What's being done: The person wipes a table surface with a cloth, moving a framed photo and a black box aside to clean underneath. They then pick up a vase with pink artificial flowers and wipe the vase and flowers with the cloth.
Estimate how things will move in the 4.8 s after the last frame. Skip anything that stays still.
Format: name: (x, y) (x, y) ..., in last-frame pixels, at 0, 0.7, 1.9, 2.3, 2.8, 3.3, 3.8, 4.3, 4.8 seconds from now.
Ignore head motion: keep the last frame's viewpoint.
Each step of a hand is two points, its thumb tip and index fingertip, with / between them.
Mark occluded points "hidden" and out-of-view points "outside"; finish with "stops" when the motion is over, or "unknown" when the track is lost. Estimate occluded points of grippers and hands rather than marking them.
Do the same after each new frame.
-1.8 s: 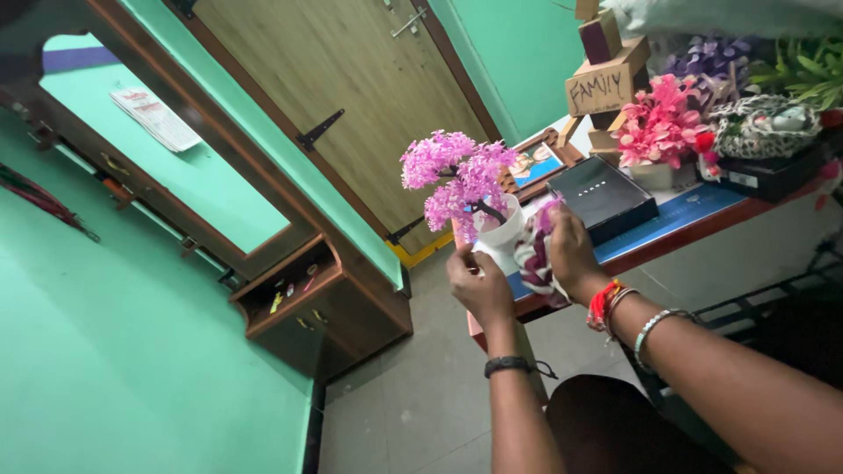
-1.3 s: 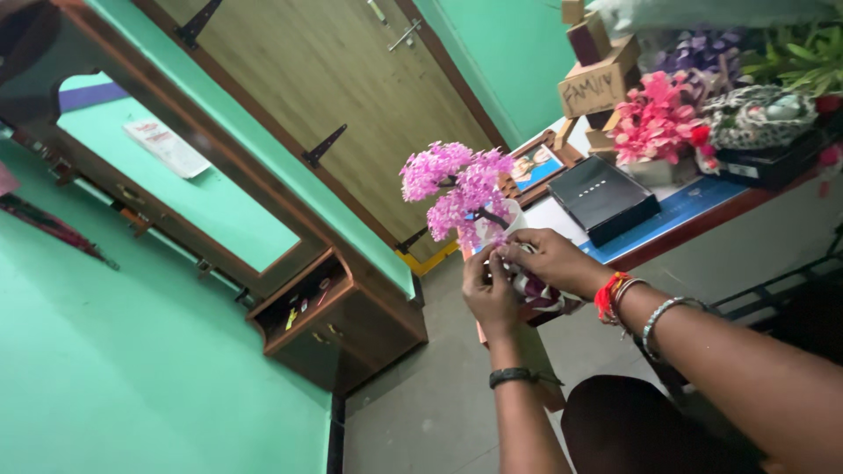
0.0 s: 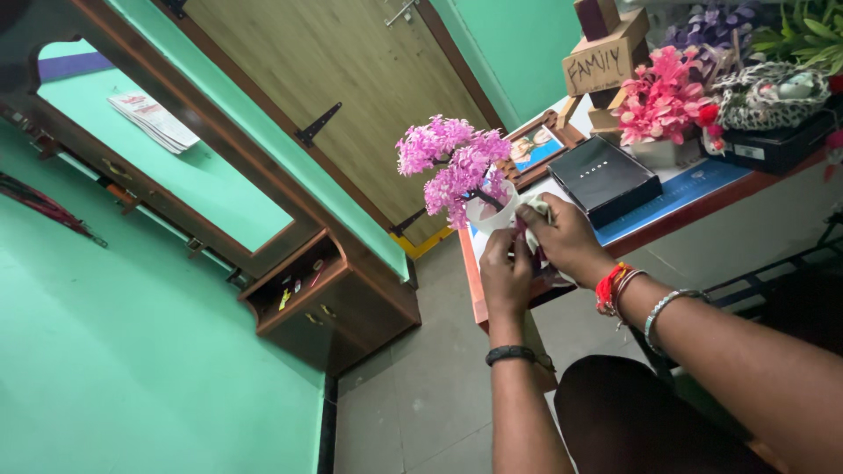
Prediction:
small pink flower sprig: hidden (533, 240) hidden (539, 247) (544, 260) (513, 243) (478, 225) (484, 239) (518, 236)
left hand: (520, 237)/(518, 232) (512, 231)/(518, 236) (518, 234)/(520, 230) (521, 236)/(522, 229) (522, 235)/(525, 231) (493, 233)/(503, 236) (486, 229)/(492, 230) (495, 232)/(495, 229) (512, 238)/(508, 228)
right hand: (520, 210)/(527, 224) (533, 202)/(525, 200) (518, 229)/(510, 223) (519, 212)/(514, 217) (515, 223)/(510, 222) (532, 199)/(522, 210) (504, 237)/(502, 231) (555, 181)/(531, 200) (518, 218)/(507, 212)

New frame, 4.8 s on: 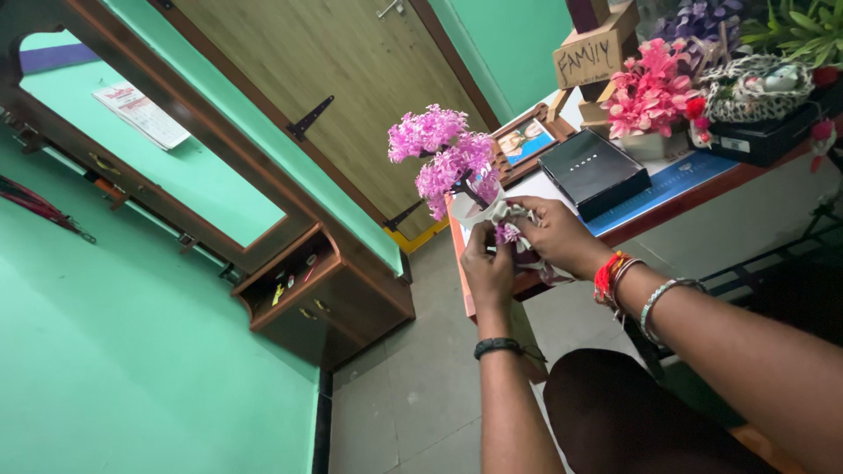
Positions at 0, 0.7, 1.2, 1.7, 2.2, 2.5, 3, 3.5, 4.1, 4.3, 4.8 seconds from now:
maroon and white patterned cloth: (523, 240) (523, 240) (525, 227) (512, 242) (511, 238) (526, 233) (525, 268) stops
small pink flower sprig: (507, 233) (504, 240) (462, 245) (467, 243) (473, 237) (457, 241) (485, 215) (509, 219) (518, 207) stops
left hand: (502, 235)/(497, 225) (503, 240)/(499, 226) (467, 232)/(463, 234) (478, 232)/(474, 233) (483, 233)/(479, 227) (466, 235)/(462, 234) (490, 235)/(474, 223) (498, 237)/(491, 219) (494, 225)/(433, 225) (502, 226)/(447, 222) (512, 223)/(466, 219)
right hand: (506, 216)/(496, 210) (506, 222)/(500, 217) (532, 193)/(519, 191) (499, 230)/(493, 222) (502, 219)/(498, 221) (541, 198)/(511, 205) (501, 247)/(501, 241) (498, 243)/(501, 194) (509, 220)/(503, 216) stops

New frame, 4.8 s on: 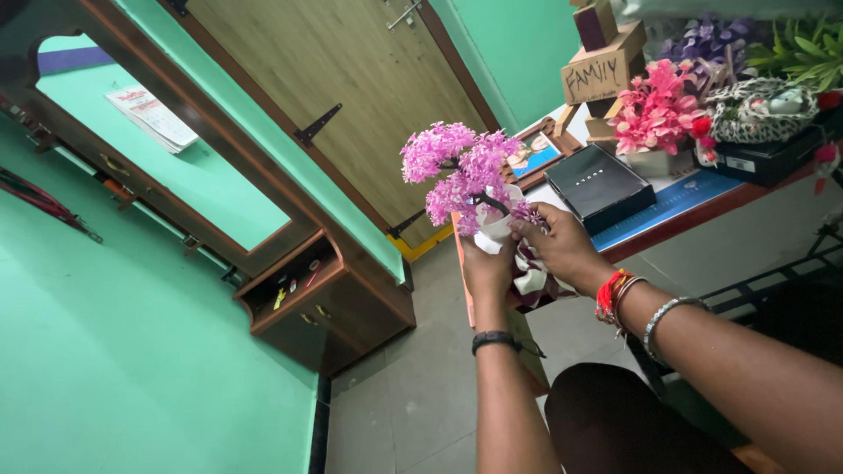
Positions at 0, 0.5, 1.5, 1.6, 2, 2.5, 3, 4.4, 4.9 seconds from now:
pink artificial flower tree in white vase: (465, 180) (464, 187) (482, 180) (481, 179) (487, 178) (485, 178) (479, 178) (470, 180) (473, 179)
small pink flower sprig: (524, 212) (526, 215) (538, 201) (530, 198) hidden hidden hidden hidden hidden
left hand: (517, 230)/(471, 225) (519, 233)/(484, 233) (535, 230)/(468, 217) stops
right hand: (514, 223)/(512, 227) (514, 226)/(512, 228) (528, 214)/(529, 211) (523, 210)/(526, 198) (525, 209)/(528, 197) (515, 206)/(516, 188) (514, 202)/(513, 180) (511, 211)/(513, 192) (507, 209)/(494, 194)

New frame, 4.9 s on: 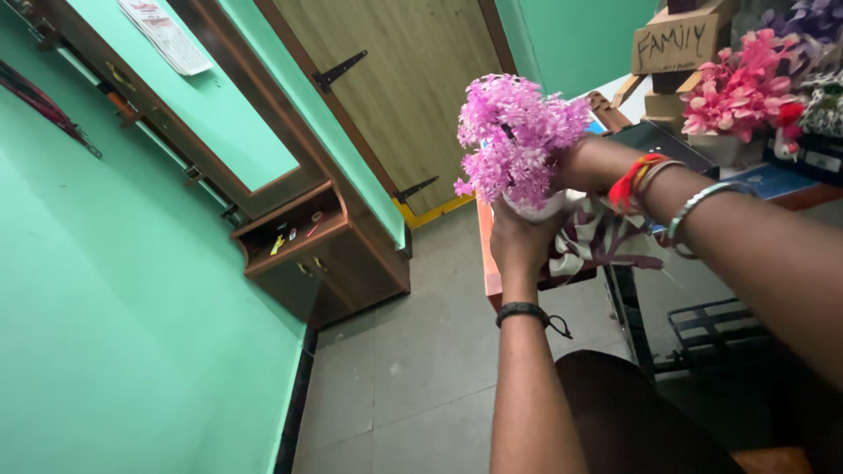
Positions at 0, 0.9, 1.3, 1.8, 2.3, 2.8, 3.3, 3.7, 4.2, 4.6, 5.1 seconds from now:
left hand: (574, 208)/(506, 183) (577, 209)/(510, 185) (573, 211)/(512, 186) (572, 212)/(508, 186) (571, 213)/(507, 186) (570, 210)/(513, 187) (572, 212)/(510, 188) (574, 214)/(509, 187) (569, 218)/(508, 187) (572, 218)/(509, 189) (566, 219)/(521, 191)
right hand: (540, 186)/(528, 168) (546, 186)/(536, 166) (550, 186)/(553, 173) (548, 189)/(547, 174) (547, 191)/(541, 164) (547, 195)/(539, 172) (538, 193)/(531, 166) (544, 191)/(532, 168) (542, 192)/(535, 163) (542, 193)/(534, 165) (556, 178)/(545, 155)

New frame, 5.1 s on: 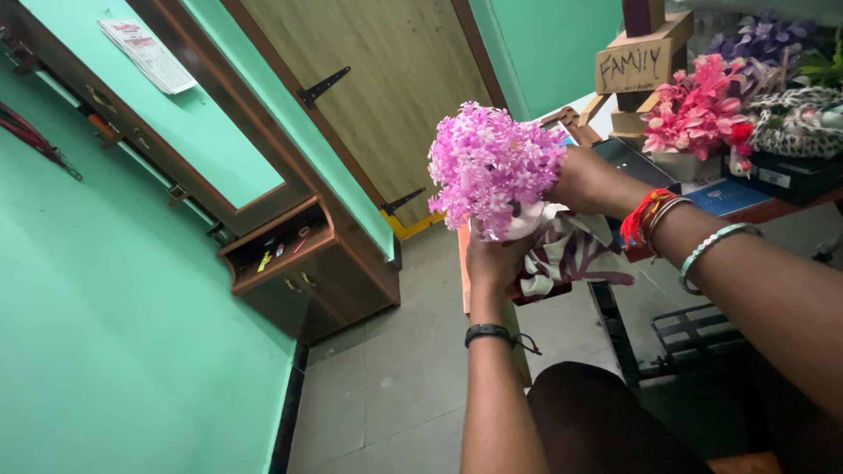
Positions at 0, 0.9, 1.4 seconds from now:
right hand: (529, 192)/(518, 170) (515, 203)/(522, 181) (521, 205)/(518, 184)

